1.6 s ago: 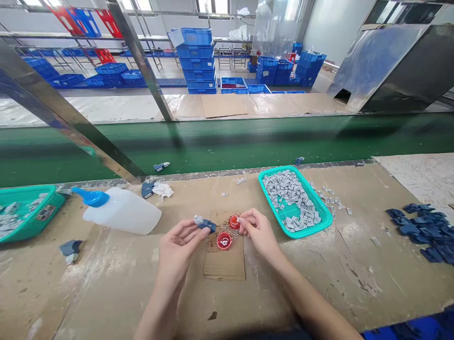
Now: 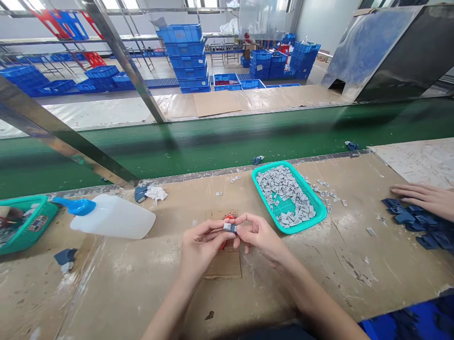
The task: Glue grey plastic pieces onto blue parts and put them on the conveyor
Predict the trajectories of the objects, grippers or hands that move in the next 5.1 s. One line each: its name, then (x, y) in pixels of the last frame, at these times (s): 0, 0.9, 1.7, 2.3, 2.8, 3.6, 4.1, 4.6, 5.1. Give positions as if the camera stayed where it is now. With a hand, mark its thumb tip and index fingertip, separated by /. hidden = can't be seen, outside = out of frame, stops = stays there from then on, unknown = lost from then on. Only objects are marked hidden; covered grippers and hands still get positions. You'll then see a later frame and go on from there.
blue part with grey tip: (230, 228) hidden (157, 165) (157, 165) (157, 165) (157, 165) (157, 165) (157, 165) hidden
blue part with grey tip: (258, 160) (258, 160) (208, 199) (180, 240) (205, 236) (233, 199) (227, 152) (159, 168) (159, 168)
blue part with grey tip: (351, 145) (351, 145) (351, 145) (351, 145) (351, 145) (351, 145) (351, 145) (258, 148) (240, 165)
small grey plastic piece: hidden hidden (239, 212) (231, 222) (228, 230) (223, 207) hidden hidden hidden
small grey plastic piece: hidden hidden hidden hidden hidden hidden hidden (258, 202) (243, 214)
left hand: (233, 233)/(230, 227) (219, 162)/(225, 152) (206, 201)/(207, 191) (194, 240)/(192, 230) (220, 235)/(214, 226) (227, 215)/(225, 199) (212, 167)/(215, 154) (257, 154)/(249, 148) (227, 173)/(232, 167)
right hand: (234, 227)/(235, 228) (276, 203)/(274, 201) (239, 212)/(241, 213) (229, 222)/(233, 224) (230, 229)/(232, 232) (261, 208)/(257, 208) (281, 211)/(279, 212) (261, 202)/(258, 202) (242, 214)/(243, 216)

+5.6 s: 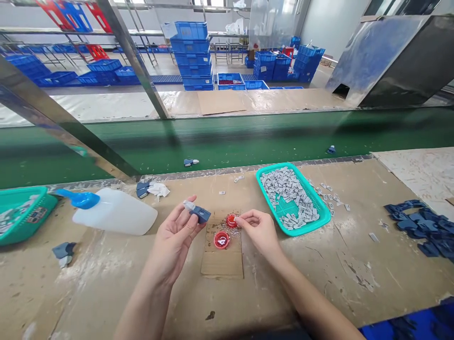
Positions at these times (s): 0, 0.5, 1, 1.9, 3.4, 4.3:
blue part with grey tip: (198, 212) (215, 225) (232, 222) (207, 174) (192, 160) (192, 160)
blue part with grey tip: (332, 149) (332, 149) (332, 149) (332, 149) (251, 149) (201, 225)
small grey plastic piece: hidden hidden hidden hidden (259, 209) (235, 219)
left hand: (197, 213)/(193, 195) (220, 227)/(216, 218) (233, 227)/(229, 218) (200, 183)/(202, 168) (245, 157)/(243, 155) (209, 229)/(202, 220)
right hand: (235, 217)/(238, 221) (241, 218)/(241, 221) (238, 223)/(241, 227) (284, 213)/(285, 215) (262, 209)/(259, 202) (235, 218)/(237, 222)

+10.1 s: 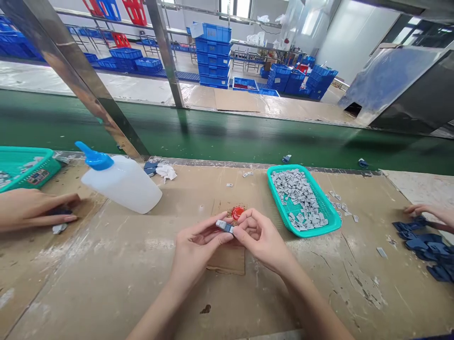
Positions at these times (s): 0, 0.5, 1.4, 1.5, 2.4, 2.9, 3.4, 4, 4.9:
blue part with grey tip: (225, 226) (228, 162) (142, 133) stops
blue part with grey tip: (287, 158) (287, 158) (258, 155) (253, 156) (221, 219) (225, 223) (230, 231) (232, 232) (214, 149)
small grey plastic piece: (231, 230) (218, 167) hidden hidden hidden hidden hidden hidden hidden
small grey plastic piece: hidden hidden (266, 203) (266, 201) (243, 212) (235, 222) (237, 231) (245, 236) hidden
left hand: (231, 234)/(228, 215) (220, 166)/(214, 147) (261, 156)/(260, 152) (254, 162)/(252, 155) (225, 225)/(214, 213) (232, 229)/(223, 217) (239, 239)/(233, 226) (244, 237)/(239, 223) (236, 149)/(230, 144)
right hand: (231, 230)/(237, 226) (293, 213)/(293, 213) (270, 202)/(266, 204) (268, 204)/(265, 206) (246, 214)/(246, 217) (237, 223)/(241, 226) (239, 234)/(246, 233) (263, 212)/(259, 219) (296, 211)/(297, 214)

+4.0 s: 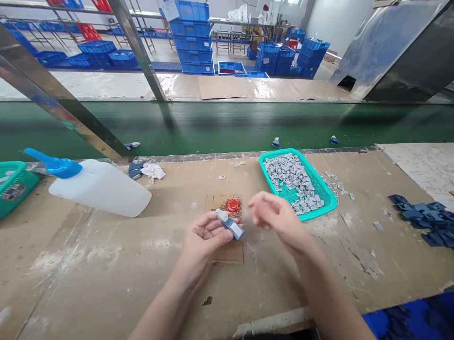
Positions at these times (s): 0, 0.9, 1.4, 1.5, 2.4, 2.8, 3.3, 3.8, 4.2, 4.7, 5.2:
blue part with grey tip: (230, 224) (204, 142) (208, 133) (184, 142) stops
blue part with grey tip: (275, 143) (275, 143) (275, 143) (270, 147) (206, 200) (190, 209) (189, 209) (196, 214) (204, 220) (210, 222) (203, 163)
small grey plastic piece: hidden hidden hidden hidden (271, 191) (236, 208) (235, 203) (237, 202) (225, 219) (220, 227) (202, 165)
left hand: (235, 231)/(230, 217) (223, 139)/(216, 134) (233, 133)/(231, 130) (246, 136)/(239, 133) (204, 207)/(198, 193) (200, 216)/(188, 209) (202, 217)/(192, 209) (208, 222)/(197, 217) (220, 228)/(208, 221) (223, 230)/(213, 222) (205, 168)/(204, 151)
right hand: (252, 204)/(250, 211) (291, 197)/(292, 199) (283, 199)/(284, 204) (284, 201)/(285, 206) (279, 189)/(271, 185) (239, 205)/(237, 209) (235, 203)/(238, 205) (239, 203)/(241, 207) (227, 220)/(230, 224) (219, 230)/(228, 224) (284, 202)/(285, 200)

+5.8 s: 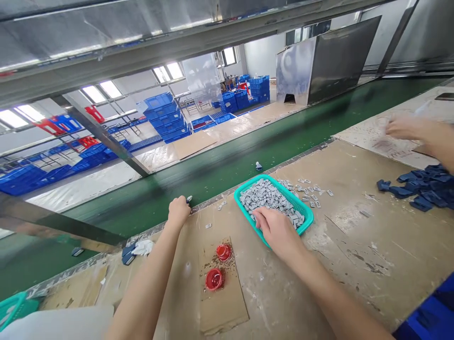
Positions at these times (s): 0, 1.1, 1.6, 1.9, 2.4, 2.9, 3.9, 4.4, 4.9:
blue part with grey tip: (189, 199) (181, 279) (190, 283) (192, 289) (191, 252) (172, 241) (144, 225) stops
blue part with grey tip: (258, 165) (258, 165) (258, 165) (258, 165) (258, 165) (258, 165) (171, 282) (186, 282) (202, 279)
small grey plastic piece: (253, 217) (223, 253) (207, 275) (209, 283) (198, 254) hidden hidden hidden hidden
small grey plastic piece: hidden hidden hidden hidden hidden hidden (218, 258) (221, 256) (208, 275)
left hand: (192, 203)/(190, 201) (191, 283)/(188, 269) (204, 286)/(197, 276) (208, 289)/(203, 280) (199, 259)/(192, 233) (191, 194)/(189, 193) (180, 284)/(173, 277) (187, 287)/(181, 279) (199, 288)/(191, 279)
right hand: (258, 214)/(254, 224) (222, 252)/(228, 256) (206, 273)/(214, 278) (204, 284)/(218, 279) (253, 225)/(255, 226) (267, 227)/(270, 231) (218, 259)/(223, 260) (219, 256)/(226, 257) (208, 277)/(214, 277)

